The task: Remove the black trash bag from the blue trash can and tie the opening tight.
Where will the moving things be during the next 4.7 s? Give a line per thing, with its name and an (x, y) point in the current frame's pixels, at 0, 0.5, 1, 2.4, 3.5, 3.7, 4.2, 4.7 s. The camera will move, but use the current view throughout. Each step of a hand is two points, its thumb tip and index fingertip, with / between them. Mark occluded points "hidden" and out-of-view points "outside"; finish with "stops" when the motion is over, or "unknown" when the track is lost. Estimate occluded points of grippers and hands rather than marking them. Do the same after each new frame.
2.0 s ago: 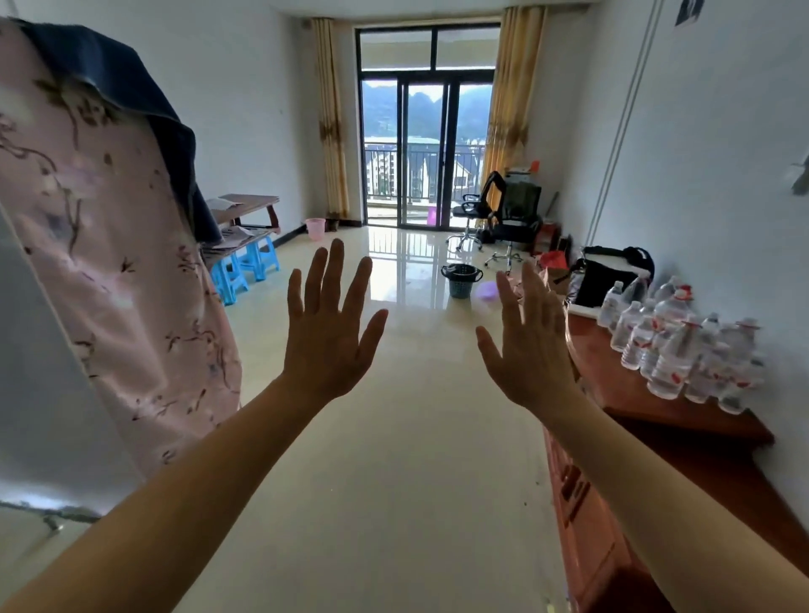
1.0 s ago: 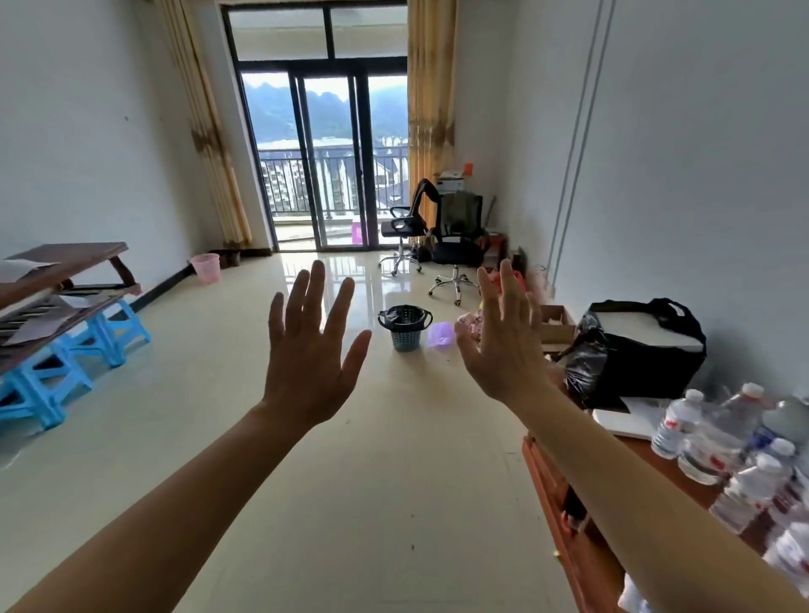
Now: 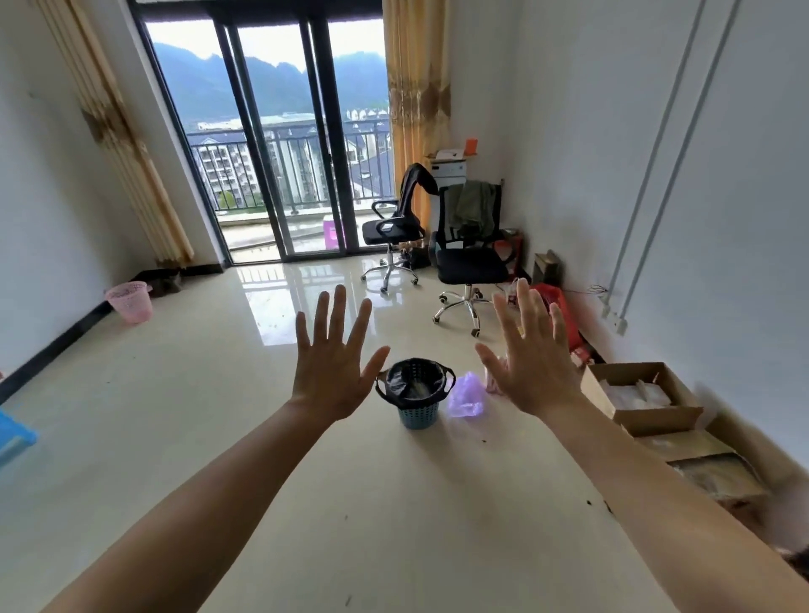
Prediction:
black trash bag with loop handles: (415, 382) (415, 382) (415, 382) (415, 381) (409, 338) (405, 328) (363, 292) (303, 306)
left hand: (381, 347)/(361, 303) (353, 243)/(337, 222) (393, 243)/(384, 229) (390, 382)/(382, 381) (388, 331)/(384, 330) (379, 323)/(376, 320) (329, 280)/(324, 277) (279, 294)/(279, 289)
right hand: (482, 345)/(501, 295) (409, 252)/(420, 224) (434, 251)/(447, 231) (435, 383)/(448, 390) (438, 330)/(439, 333) (430, 318)/(432, 323) (383, 275)/(386, 279) (335, 289)/(338, 294)

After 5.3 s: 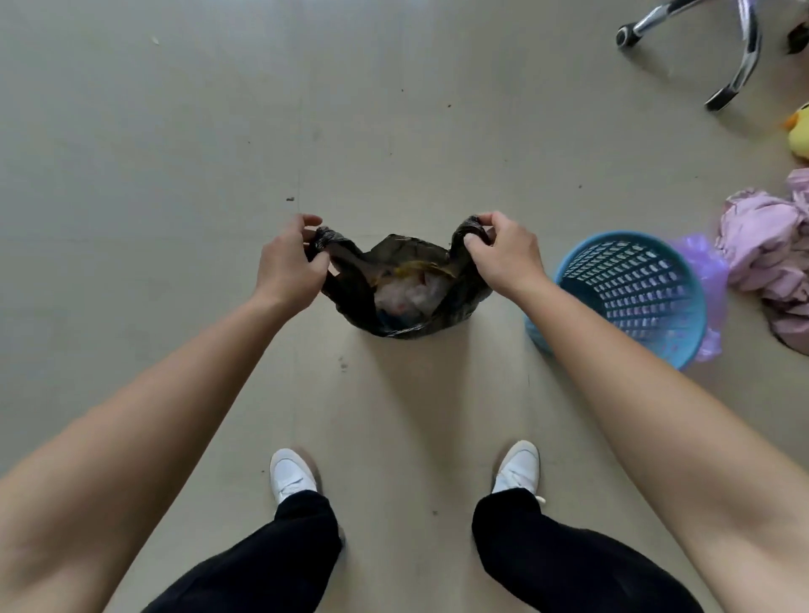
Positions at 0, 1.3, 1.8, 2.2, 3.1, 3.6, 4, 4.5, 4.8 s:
black trash bag with loop handles: (402, 287) (409, 288) (407, 296) (399, 313) (397, 314) (393, 316) stops
left hand: (322, 249)/(318, 221) (349, 214)/(362, 224) (368, 224)/(380, 234) (386, 247)/(378, 238) (391, 279)/(382, 277) (388, 252)/(400, 266) (398, 261)/(404, 295) (379, 246)/(378, 265) (383, 267)/(355, 265)
right hand: (469, 233)/(472, 223) (440, 257)/(494, 226) (443, 246)/(451, 245) (417, 269)/(408, 253) (421, 267)/(427, 275) (402, 287)/(413, 276) (436, 231)/(429, 230) (454, 238)/(455, 255) (428, 252)/(424, 259)

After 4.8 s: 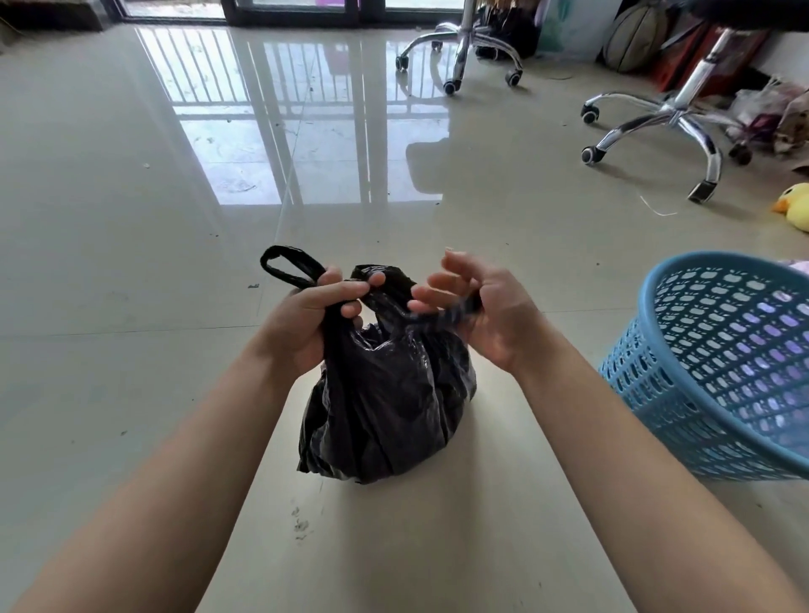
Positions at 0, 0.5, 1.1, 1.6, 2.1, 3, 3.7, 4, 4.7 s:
black trash bag with loop handles: (388, 389) (383, 398) (388, 387) (396, 379) (400, 391) (405, 385) (389, 380) stops
left hand: (369, 290)/(321, 284) (352, 317)/(329, 300) (337, 291)/(351, 286) (309, 242)/(341, 279) (250, 319)/(296, 337) (371, 349)/(364, 331) (356, 339)/(354, 351) (361, 347)/(356, 353) (348, 334)/(360, 345)
right hand: (441, 257)/(435, 267) (404, 335)/(393, 342) (403, 334)/(399, 362) (454, 258)/(434, 272) (524, 304)/(499, 330) (433, 328)/(441, 339) (428, 340)/(428, 347) (423, 340)/(425, 349) (429, 337)/(427, 347)

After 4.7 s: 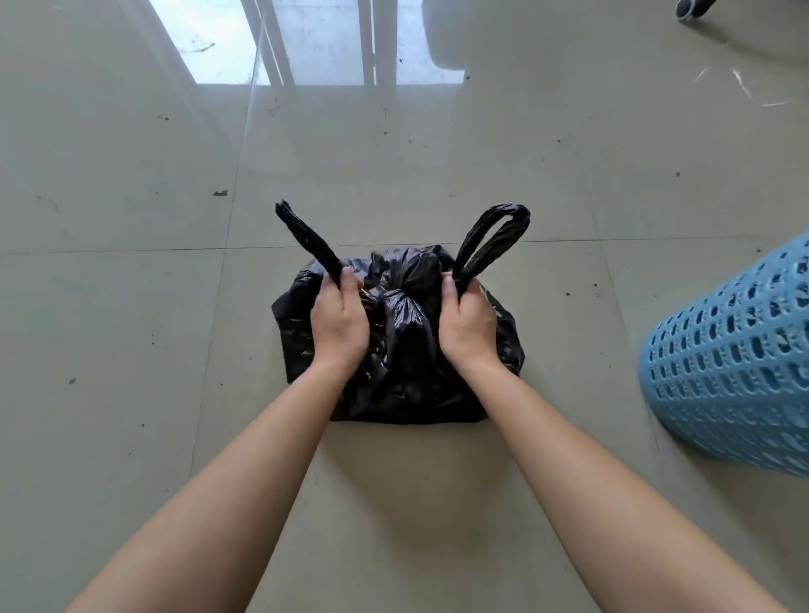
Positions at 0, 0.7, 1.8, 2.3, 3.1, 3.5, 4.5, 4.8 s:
black trash bag with loop handles: (402, 336) (423, 326) (430, 379) (424, 392) (415, 407) (421, 402) (399, 384) (400, 362)
left hand: (343, 268)/(359, 283) (316, 287)/(361, 316) (399, 254)/(410, 256) (322, 231)/(358, 270) (393, 290)/(422, 309) (417, 280)/(435, 303) (409, 315)/(352, 305) (399, 317)/(349, 302)
right hand: (452, 274)/(448, 287) (521, 289)/(513, 297) (477, 304)/(478, 301) (442, 330)/(439, 331) (422, 328)/(425, 307) (478, 198)/(453, 236) (461, 259)/(455, 282) (462, 266)/(464, 230)

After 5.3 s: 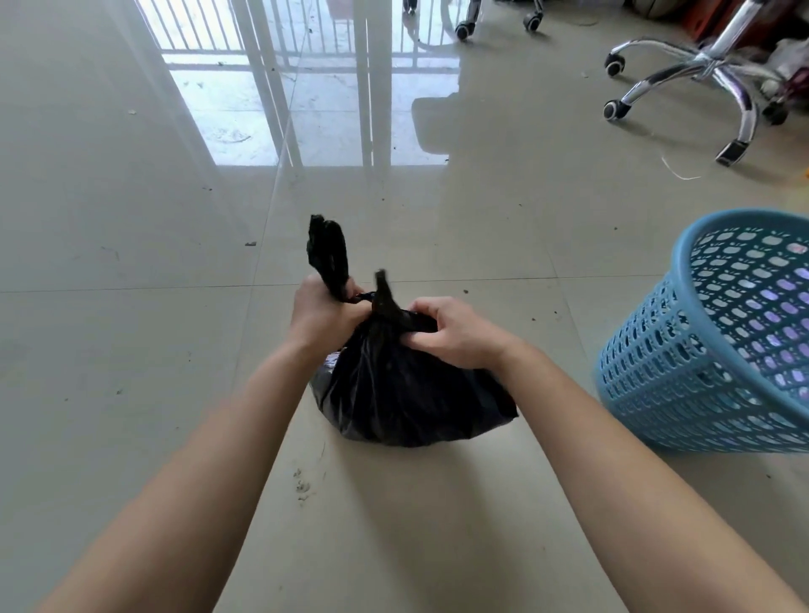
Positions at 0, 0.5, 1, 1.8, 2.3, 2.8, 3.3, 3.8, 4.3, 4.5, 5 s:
black trash bag with loop handles: (404, 383) (409, 373) (401, 380) (396, 366) (399, 368) (402, 367) (402, 362) (401, 358) (404, 359) (406, 358) (393, 418)
left hand: (363, 308)/(352, 307) (381, 300)/(389, 282) (384, 296)/(382, 281) (379, 291)/(363, 274) (382, 295)/(378, 287) (359, 267)/(377, 265) (345, 274)/(347, 278) (342, 282)/(345, 286) (329, 302)/(338, 315) (353, 319)/(329, 320) (337, 404)/(321, 389)
right hand: (403, 337)/(403, 334) (407, 337)/(406, 326) (402, 352)/(390, 337) (426, 307)/(419, 295) (409, 293)/(407, 300) (415, 292)/(418, 294) (418, 292)/(417, 291) (422, 298)/(422, 292) (450, 313)/(450, 301) (441, 329)/(460, 296) (439, 410)/(440, 373)

